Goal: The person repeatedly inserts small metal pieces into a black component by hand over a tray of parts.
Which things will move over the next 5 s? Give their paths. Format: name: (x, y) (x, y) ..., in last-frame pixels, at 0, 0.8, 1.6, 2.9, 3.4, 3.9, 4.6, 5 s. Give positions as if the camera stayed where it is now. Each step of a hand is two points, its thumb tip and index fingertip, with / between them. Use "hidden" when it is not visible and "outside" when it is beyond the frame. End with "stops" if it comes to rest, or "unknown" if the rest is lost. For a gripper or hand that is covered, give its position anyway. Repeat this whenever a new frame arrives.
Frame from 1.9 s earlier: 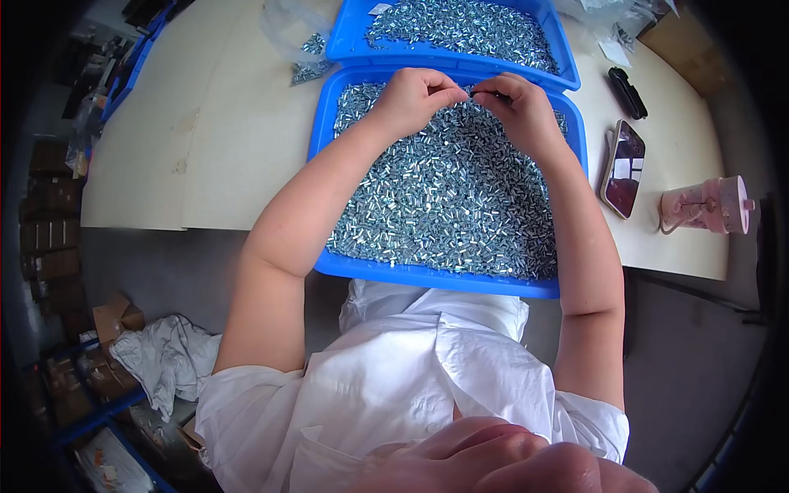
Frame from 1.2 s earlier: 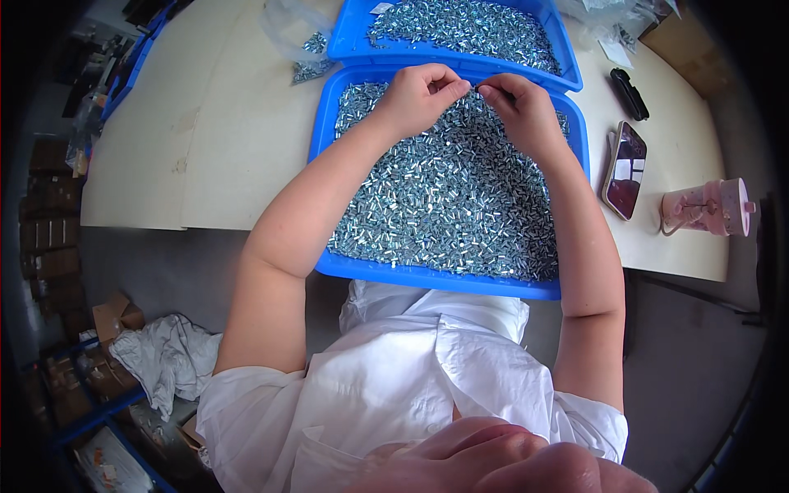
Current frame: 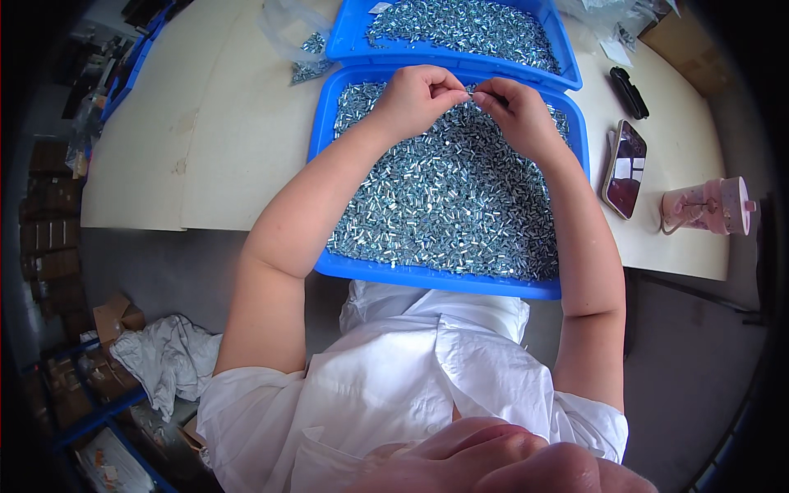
black rod-shaped component: (493, 97) (486, 80) (490, 75) (487, 83) (485, 86) (485, 86) (483, 82) (485, 77)
right hand: (477, 97)/(479, 94) (494, 74)/(491, 72) (507, 68)/(500, 63) (495, 71)/(495, 91) (485, 85)/(491, 99) (488, 75)/(489, 105) (481, 84)/(484, 83) (485, 80)/(488, 78)

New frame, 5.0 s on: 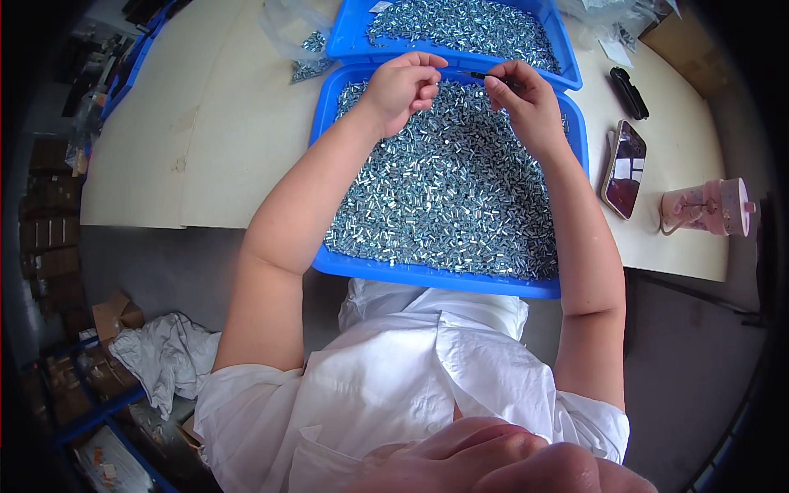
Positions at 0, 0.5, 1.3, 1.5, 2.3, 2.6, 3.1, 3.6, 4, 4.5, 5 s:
small silver metal piece: hidden hidden hidden (429, 85) (450, 76) (460, 83) (461, 88) (461, 89) hidden hidden hidden
left hand: (441, 67)/(448, 66) (434, 71)/(448, 67) (438, 72)/(448, 62) (439, 72)/(450, 66) (447, 71)/(460, 80) (457, 86)/(464, 82) (461, 93)/(463, 77) (460, 96)/(462, 82) unknown

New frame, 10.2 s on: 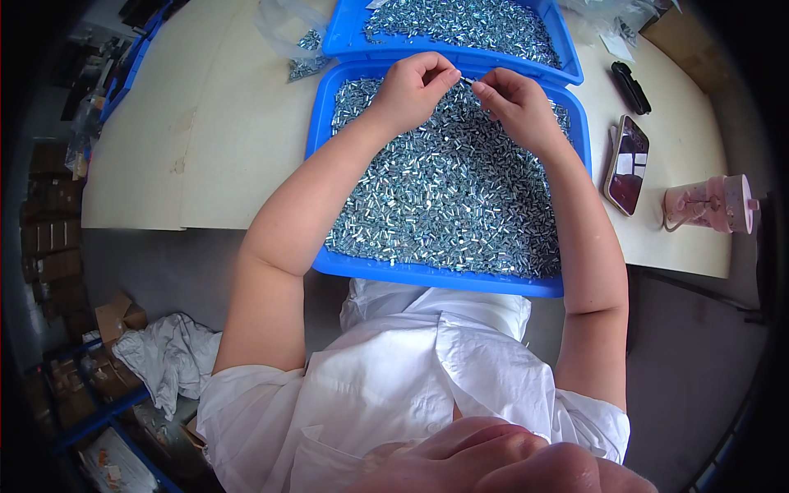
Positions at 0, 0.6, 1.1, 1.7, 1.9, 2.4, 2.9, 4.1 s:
black rod-shaped component: (478, 85) (478, 89) (478, 87) (479, 86) (479, 86) (490, 70) (488, 69) (478, 78)
right hand: (474, 85)/(479, 95) (469, 95)/(478, 93) (472, 94)/(481, 91) (474, 94)/(482, 90) (475, 95)/(483, 90) (485, 79)/(495, 76) (494, 67)/(492, 63) (477, 81)/(483, 89)

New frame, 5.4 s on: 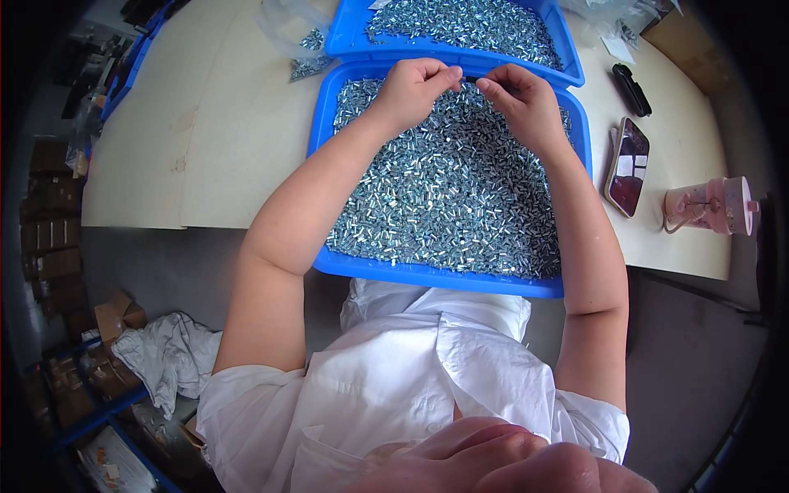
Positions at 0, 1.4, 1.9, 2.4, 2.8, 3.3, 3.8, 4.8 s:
left hand: (458, 73)/(455, 89) (457, 67)/(449, 86) (461, 73)/(450, 86) (461, 82)/(451, 86) (464, 87)/(460, 86) (463, 83)/(460, 84) (466, 86)/(463, 85) (444, 72)/(448, 60)
right hand: (478, 81)/(484, 86) (477, 80)/(484, 91) (481, 78)/(485, 87) (475, 90)/(480, 89) (489, 72)/(489, 69) (498, 69)/(495, 64) (494, 69)/(494, 75) (479, 83)/(480, 79)

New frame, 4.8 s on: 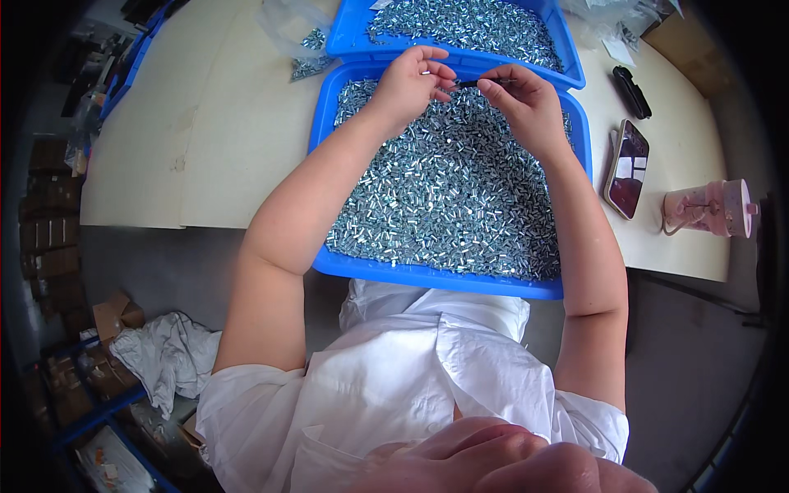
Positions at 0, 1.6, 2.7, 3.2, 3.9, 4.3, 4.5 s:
small silver metal piece: (427, 73) (453, 81) (457, 74) (454, 65) (455, 67) (450, 61) (450, 60)
left hand: (445, 73)/(450, 61) (453, 77)/(462, 78) (457, 78)/(459, 73) (451, 68)/(453, 61) stops

